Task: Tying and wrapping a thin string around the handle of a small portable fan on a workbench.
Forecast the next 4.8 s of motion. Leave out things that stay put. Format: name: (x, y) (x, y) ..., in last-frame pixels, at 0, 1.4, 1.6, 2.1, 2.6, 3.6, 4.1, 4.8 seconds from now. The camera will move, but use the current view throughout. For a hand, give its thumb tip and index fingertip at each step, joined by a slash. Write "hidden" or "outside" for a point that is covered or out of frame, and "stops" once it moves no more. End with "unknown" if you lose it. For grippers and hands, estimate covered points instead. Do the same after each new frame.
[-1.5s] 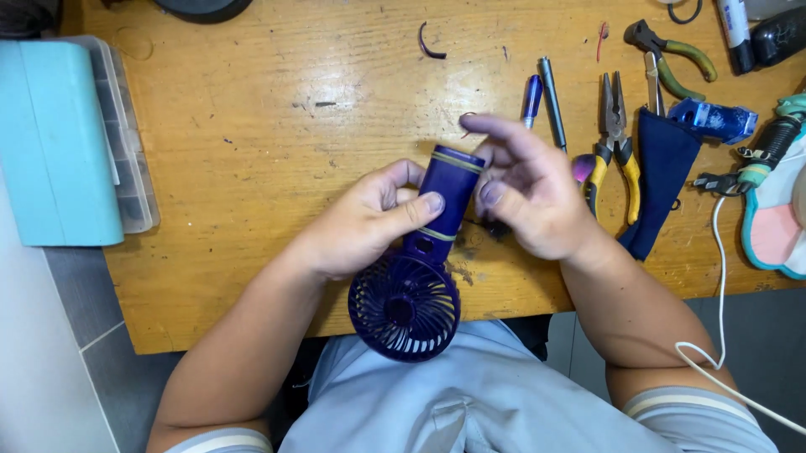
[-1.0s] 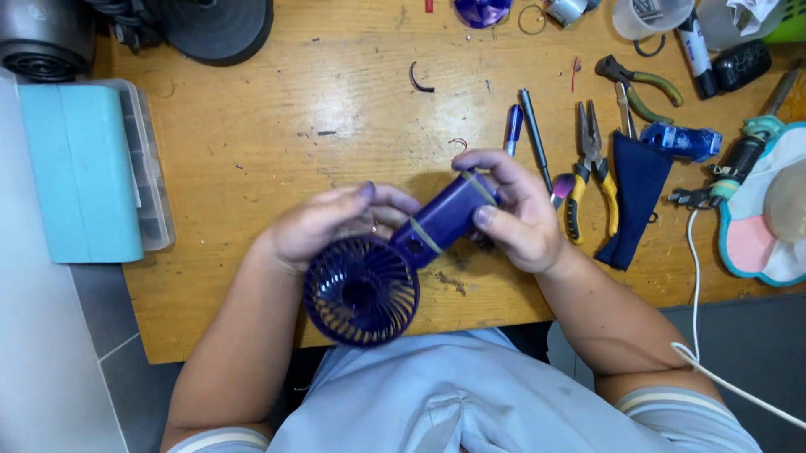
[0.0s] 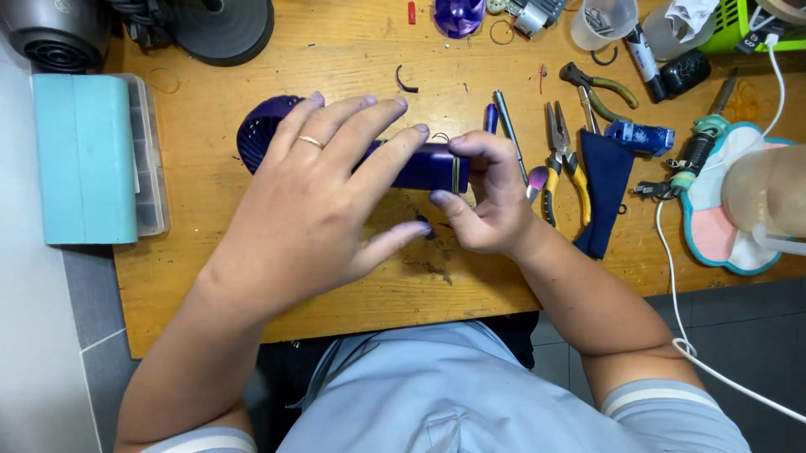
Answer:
purple handheld fan: (368, 157) (365, 176) (366, 178) (385, 191) (417, 240) (412, 237) (382, 230) (383, 244)
thin yellowish string: hidden (447, 190) (446, 195) (427, 174) (454, 200) (441, 194) (425, 179) (425, 209)
left hand: (423, 232)/(417, 135) (411, 168)/(422, 176) (419, 167)/(449, 147) (415, 190)/(407, 151) (427, 213)/(431, 174) (431, 202)/(426, 178) (399, 188)/(402, 161) (394, 214)/(401, 183)
right hand: (440, 196)/(461, 150) (432, 226)/(460, 135) (436, 219)/(454, 136) (456, 186)/(448, 192) (504, 207)/(515, 231) (461, 213)/(492, 240) (487, 202)/(525, 225) (474, 196)/(510, 222)

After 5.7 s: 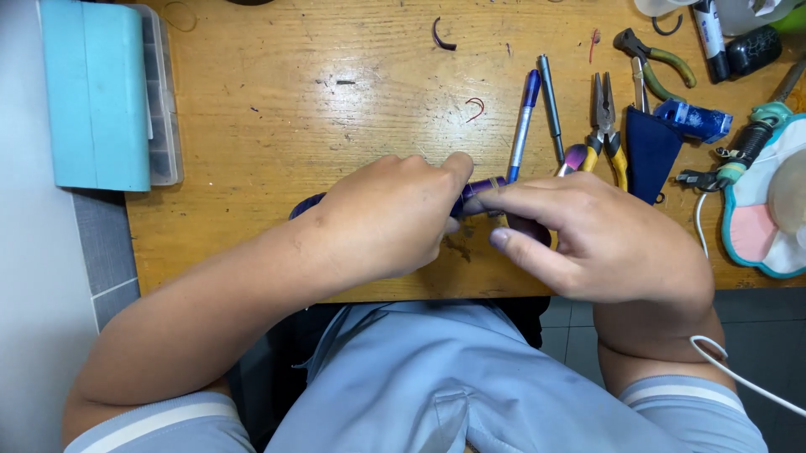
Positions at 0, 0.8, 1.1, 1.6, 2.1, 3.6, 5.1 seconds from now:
purple handheld fan: (397, 208) (397, 223) (407, 227) (389, 212) (396, 214) (398, 188) (415, 204)
thin yellowish string: hidden (453, 193) (452, 198) (443, 160) (442, 199) (506, 240) (468, 222)
left hand: (441, 225)/(444, 192) (438, 208)/(440, 166) (421, 195)/(439, 152) (410, 170)/(415, 135) (418, 170)/(424, 150) (437, 214)/(403, 161) (459, 244)/(462, 183)
right hand: (500, 237)/(467, 205) (493, 212)/(484, 209) (515, 297)/(527, 286) (489, 197)/(504, 174) (499, 328)/(458, 272) (773, 179)/(585, 66) (483, 220)/(457, 183)

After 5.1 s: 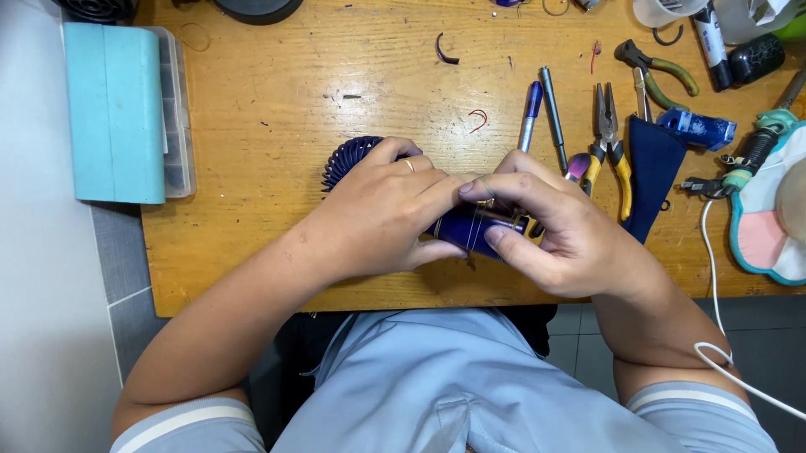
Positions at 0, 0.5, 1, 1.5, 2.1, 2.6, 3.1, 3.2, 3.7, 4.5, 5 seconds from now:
purple handheld fan: (422, 211) (418, 210) (416, 180) (413, 197) (416, 213) (419, 215) (420, 211) (419, 208) (419, 210) (413, 217) (405, 180)
thin yellowish string: (475, 229) (467, 230) (461, 166) (449, 196) (447, 180) (448, 175) (452, 157) (451, 156) (455, 161) (443, 218) (462, 205)
left hand: (466, 250)/(469, 190) (453, 245)/(474, 193) (470, 196)/(456, 125) (447, 215)/(446, 140) (431, 172)/(447, 143) (429, 161)/(440, 149) (420, 144)/(438, 143) (420, 141)/(446, 135) (426, 148)/(440, 151) (467, 250)/(439, 186) (460, 204)/(457, 182)
right hand: (490, 227)/(463, 190) (493, 268)/(461, 215) (459, 281)/(459, 243) (501, 224)/(510, 221) (525, 238)/(543, 231) (517, 219)/(528, 212) (517, 171)/(518, 180) (517, 171)/(516, 175) (525, 192)/(534, 205) (716, 233)/(514, 148) (478, 215)/(473, 172)

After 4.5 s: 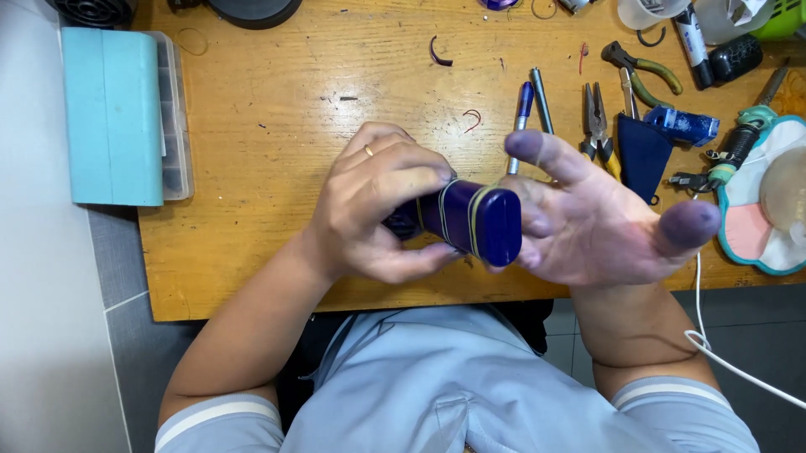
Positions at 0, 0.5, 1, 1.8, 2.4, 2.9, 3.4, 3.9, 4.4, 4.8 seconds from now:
purple handheld fan: (416, 211) (406, 178) (410, 193) (423, 168) (445, 195) (456, 236) (425, 223) (437, 220) (432, 188) (435, 192)
thin yellowish string: (446, 211) (462, 201) (453, 211) (482, 169) (477, 174) (490, 203) (457, 174) (475, 205) (480, 200) (468, 212)
left hand: (468, 244)/(441, 180) (460, 201)/(456, 178) (444, 228)/(456, 200) (466, 182)/(482, 134) (467, 185)/(467, 133) (465, 191)/(461, 172) (450, 181)/(437, 152) (469, 216)/(439, 158) (461, 215)/(457, 211) (450, 219)/(451, 215)
right hand: (705, 215)/(512, 143) (478, 211)/(472, 170) (470, 222)/(454, 199) (488, 256)/(496, 184) (510, 188)/(497, 181) (550, 245)/(518, 235) (534, 239)/(540, 214) (587, 179)/(564, 188) (592, 291)/(620, 103) (471, 277)/(546, 159)

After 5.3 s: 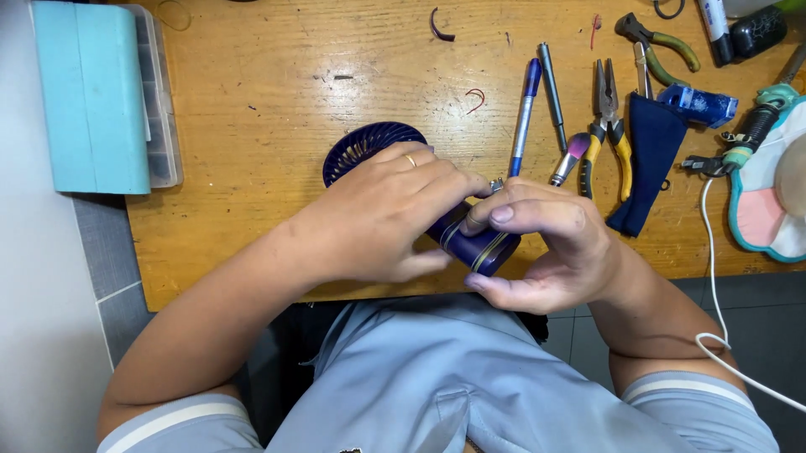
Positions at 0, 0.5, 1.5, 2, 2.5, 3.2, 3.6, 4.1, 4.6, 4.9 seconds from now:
purple handheld fan: (422, 204) (422, 219) (408, 195) (403, 174) (415, 176) (418, 173) (422, 172) (431, 175) (433, 164) (437, 188)
thin yellowish string: (453, 229) (463, 241) (483, 213) (483, 191) (494, 185) (481, 177) (476, 176) (475, 165) (462, 153) (445, 146)
left hand: (449, 259)/(480, 193) (472, 277)/(492, 218) (462, 233)/(483, 195) (440, 201)/(473, 172) (464, 199)/(482, 161) (470, 194)/(472, 145) (469, 189)/(468, 141) (500, 194)/(469, 131) (486, 183)/(475, 111) (424, 146)/(467, 115)
right hand: (467, 284)/(502, 221) (528, 323)/(625, 190) (547, 251)/(598, 229) (499, 246)/(554, 242) (509, 229)/(545, 262) (494, 222)/(520, 254) (509, 226)/(523, 245) (517, 193)/(522, 203) (506, 199)/(503, 216) (523, 182)/(549, 167)

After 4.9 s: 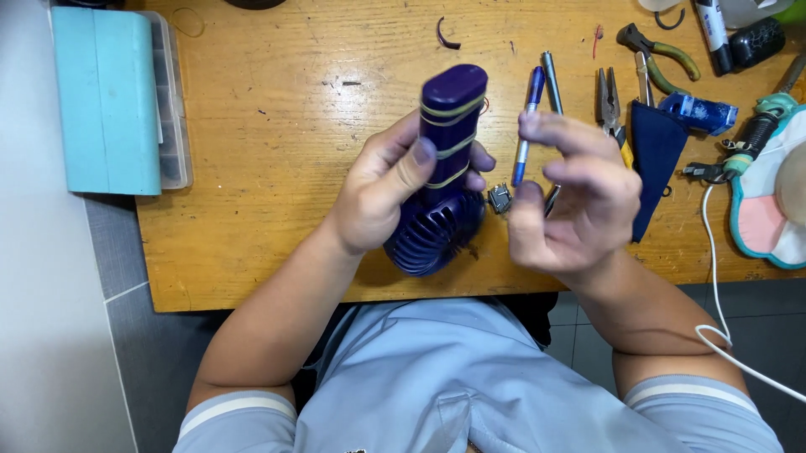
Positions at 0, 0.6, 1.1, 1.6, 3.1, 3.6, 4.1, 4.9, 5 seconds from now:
purple handheld fan: (442, 189) (450, 190) (450, 189) (450, 183) (449, 142) (447, 135) (463, 116) (442, 101) (449, 107)
thin yellowish string: (451, 148) (452, 136) (451, 138) (452, 132) (431, 83) (428, 78) (448, 51) (399, 52) (401, 63)
right hand: (526, 185)/(552, 169) (485, 169)/(484, 116) (483, 171)/(475, 124) (486, 165)/(476, 130) (489, 150)/(472, 118) (485, 145)/(471, 114) (506, 135)/(493, 103) (495, 136)/(489, 97) (510, 129)/(493, 98)

